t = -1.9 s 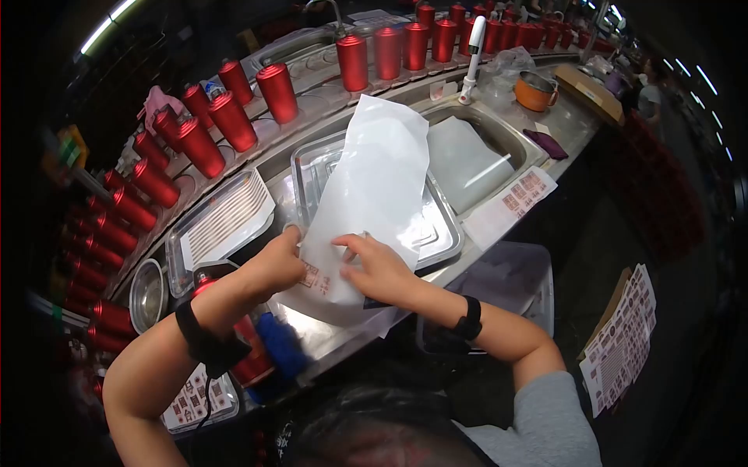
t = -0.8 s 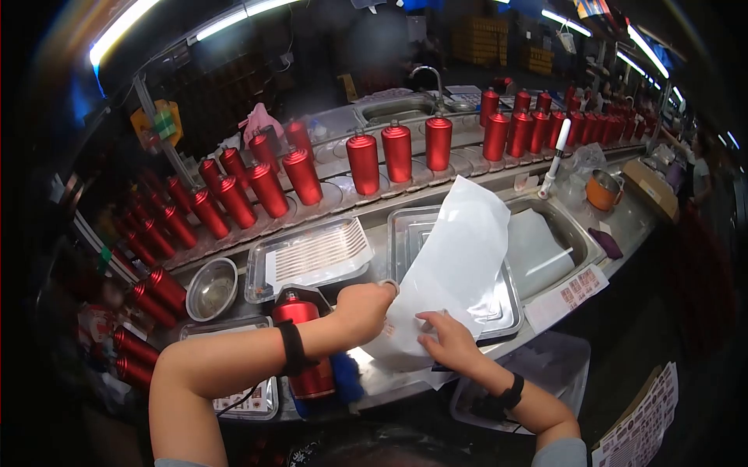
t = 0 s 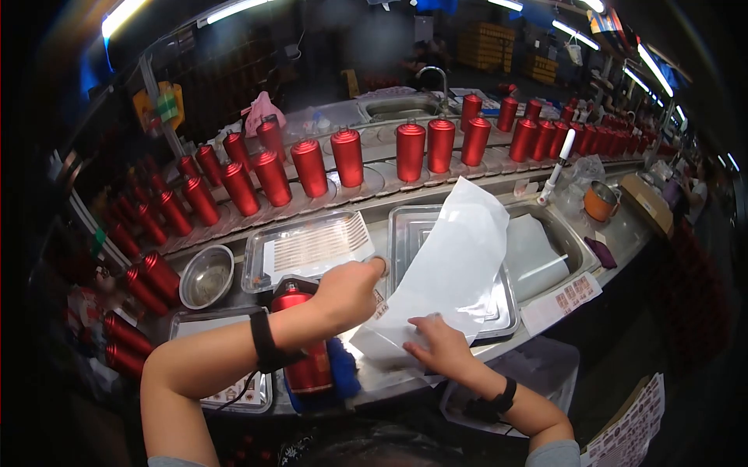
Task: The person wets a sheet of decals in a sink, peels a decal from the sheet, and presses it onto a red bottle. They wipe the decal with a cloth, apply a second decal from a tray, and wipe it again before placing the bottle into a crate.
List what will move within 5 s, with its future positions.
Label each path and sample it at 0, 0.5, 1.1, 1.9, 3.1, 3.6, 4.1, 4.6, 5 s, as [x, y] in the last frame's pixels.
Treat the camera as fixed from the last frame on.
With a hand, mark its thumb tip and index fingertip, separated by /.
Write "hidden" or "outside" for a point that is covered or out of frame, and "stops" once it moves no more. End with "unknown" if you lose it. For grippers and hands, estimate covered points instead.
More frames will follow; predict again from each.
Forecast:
blank white backing sheet: [448, 273] [441, 279] [431, 272] [448, 250] [509, 394] [498, 389] stops
small gold square decal: [381, 308] [300, 321] [252, 337] [242, 344] [240, 352] [262, 350] [365, 381] [362, 381] [463, 283]
dark blue squeegee: hidden hidden hidden [512, 229] hidden [530, 409] [523, 387] [511, 353] [494, 312]
left hand: [367, 294]/[374, 276] [285, 319]/[284, 290] [238, 337]/[231, 311] [231, 345]/[224, 324] [232, 338]/[227, 314] [250, 350]/[243, 322] [330, 382]/[348, 365] [336, 384]/[335, 377] [278, 355]/[277, 327]
right hand: [407, 347]/[414, 321] [395, 356]/[402, 351] [398, 333]/[397, 328] [494, 195]/[501, 189] [597, 381]/[591, 377] [540, 387]/[545, 381] [358, 403]/[356, 366] [350, 387]/[353, 377] [467, 277]/[470, 276]

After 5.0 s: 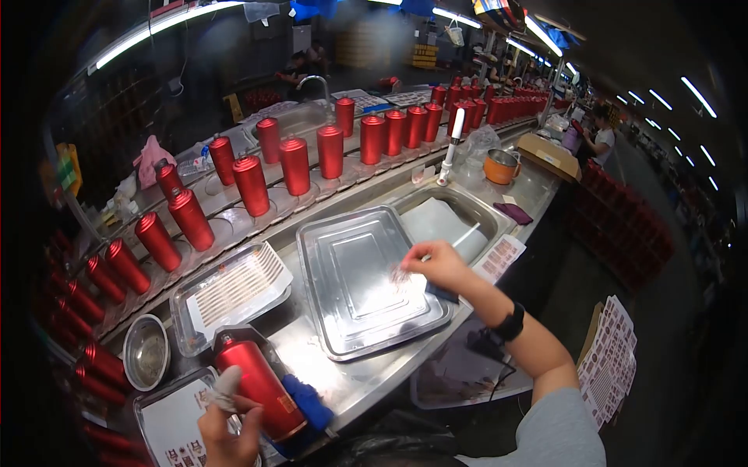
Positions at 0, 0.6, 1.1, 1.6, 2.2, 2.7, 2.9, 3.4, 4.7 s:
small gold square decal: [401, 274] hidden hidden [372, 277] [254, 412] [236, 382] [235, 379] [236, 377] [231, 374]
red bottle: [259, 388] [259, 388] [259, 388] [259, 388] [242, 389] [235, 387] stops
dark blue squeegee: [441, 292] [442, 261] [444, 259] [405, 303] hidden hidden hidden hidden hidden
left hand: [256, 410]/[243, 382] [206, 423]/[191, 405] [211, 424]/[195, 404] [289, 457]/[229, 403] [281, 436]/[227, 400] [244, 398]/[212, 372] [243, 395]/[214, 372] [237, 394]/[214, 370] [231, 389]/[210, 370]
right hand: [403, 268]/[405, 266] [436, 257]/[440, 252] [435, 253]/[440, 248] [376, 271]/[380, 270] [257, 403]/[261, 401] [236, 375]/[240, 370] [232, 370]/[239, 365] [242, 386]/[251, 366] [229, 363]/[240, 353]

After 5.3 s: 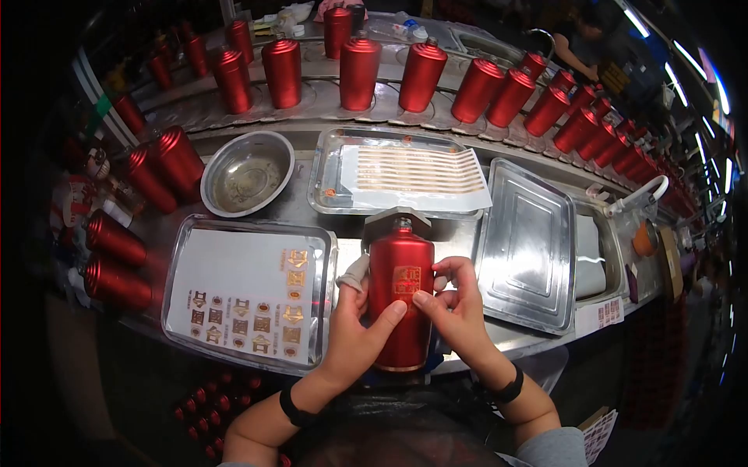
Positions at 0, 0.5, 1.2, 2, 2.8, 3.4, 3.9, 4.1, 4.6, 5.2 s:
small gold square decal: [407, 280] [403, 281] [396, 273] [391, 272] [388, 272] [373, 275] stops
red bottle: [401, 299] [397, 300] [391, 291] [386, 291] [381, 293] [377, 297] [368, 294] [366, 293] [368, 288] [372, 296]
dark blue squeegee: hidden hidden [443, 330] hidden hidden [456, 296] [397, 244] [376, 308] [383, 304] [392, 300]
left hand: [401, 306]/[373, 261] [395, 303]/[368, 261] [366, 283]/[356, 249] [379, 287]/[359, 248] [374, 277]/[356, 245] [358, 295]/[344, 253] [361, 312]/[343, 262] [347, 305]/[334, 261] [328, 295]/[333, 264] [338, 309]/[337, 276]
right hand: [416, 294]/[436, 268] [414, 289]/[433, 268] [424, 279]/[427, 261] [400, 282]/[421, 259] [398, 280]/[418, 259] [449, 255]/[447, 257] [394, 248]/[404, 232] [382, 328]/[374, 320] [355, 361]/[340, 347] [399, 301]/[393, 291]

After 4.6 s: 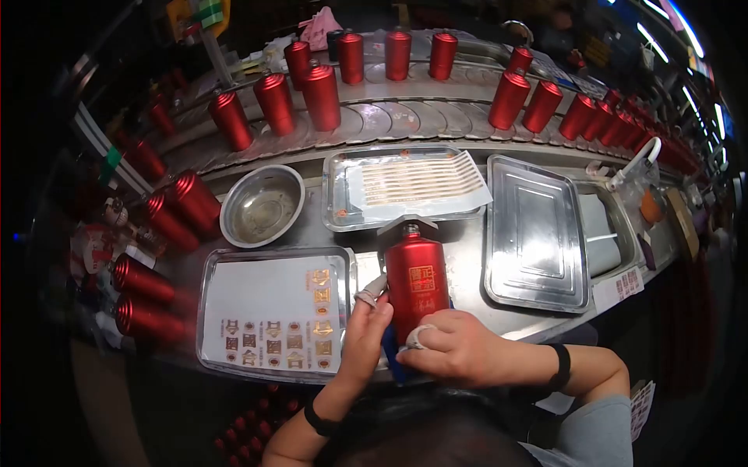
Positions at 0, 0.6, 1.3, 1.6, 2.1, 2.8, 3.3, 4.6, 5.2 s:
small gold square decal: [422, 279] [422, 279] [422, 279] [422, 279] [422, 279] [416, 278] [415, 313] hidden hidden
red bottle: [418, 292] [423, 298] [423, 297] [414, 305] [413, 303] [434, 302] [424, 334] [306, 423] hidden
dark blue squeegee: [439, 303] [446, 297] [467, 326] [446, 264] [438, 296] hidden hidden hidden [526, 331]
left hand: [385, 304]/[382, 276] [395, 315]/[388, 286] [423, 338]/[423, 308] [394, 312]/[388, 279] [389, 314]/[385, 284] [399, 242]/[400, 238] [391, 264]/[397, 256] [308, 420]/[302, 422] [303, 417]/[295, 416]
right hand: [421, 358]/[407, 347] [452, 298]/[447, 289] [456, 335]/[459, 319] [434, 273]/[441, 259] [446, 303]/[437, 290] [474, 343]/[478, 314] [448, 389]/[460, 327] [454, 364]/[454, 317] [509, 339]/[511, 307]

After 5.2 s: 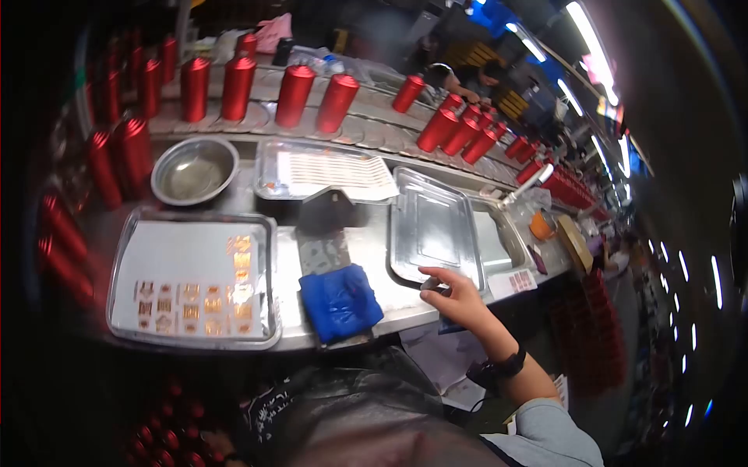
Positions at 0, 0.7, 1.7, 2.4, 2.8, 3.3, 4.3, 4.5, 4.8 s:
dark blue squeegee: [437, 287] [507, 267] hidden [500, 260] [507, 250] [526, 225] [485, 300] [487, 273] [468, 247]
sheet of gold round and rectangular decals: [491, 239] [483, 241] hidden [472, 243] [481, 246] [504, 238] [451, 217] [445, 218] [442, 217]
left hand: [211, 428]/[202, 427] [103, 342]/[117, 351] unknown
right hand: [424, 294]/[422, 270] [506, 257]/[508, 256] unknown

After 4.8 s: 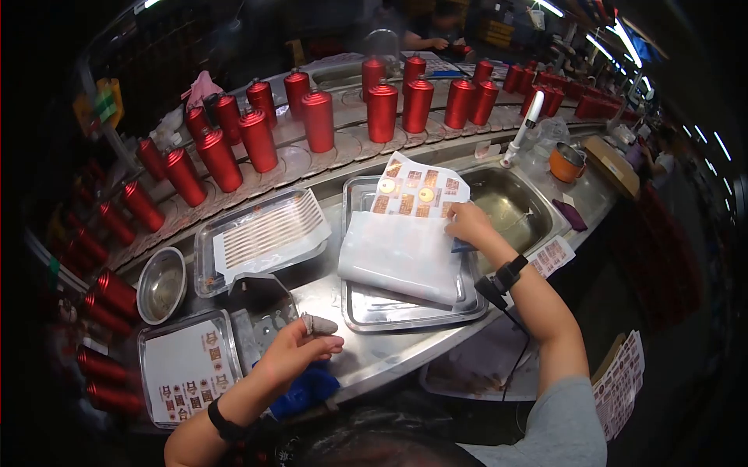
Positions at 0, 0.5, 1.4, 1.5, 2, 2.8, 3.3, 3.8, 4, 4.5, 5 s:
dark blue squeegee: [463, 246] [452, 241] [472, 245] [475, 246] [487, 248] [473, 197] [489, 200] [498, 262] [494, 267] [483, 238] [501, 237]
sheet of gold round and rectangular decals: [406, 230] [407, 228] [404, 240] [404, 256] [394, 281] [394, 266] [407, 256] stops
left hand: [334, 342]/[334, 329] [324, 337]/[325, 328] [308, 295]/[330, 303] [294, 294]/[329, 302] [310, 368]/[316, 344] [318, 368]/[311, 332] [339, 348]/[334, 325] [311, 360]/[297, 333] [280, 357]/[277, 334] [236, 363]/[240, 346] [177, 314]/[183, 305]
right hand: [453, 227]/[453, 218] [438, 228]/[438, 217] [438, 330]/[433, 324] [434, 365]/[428, 359] [468, 219]/[469, 219] [465, 170]/[463, 168] [483, 175]/[487, 169] [475, 230]/[474, 221] [475, 234]/[478, 224] [474, 213]/[474, 214] [488, 205]/[486, 204]

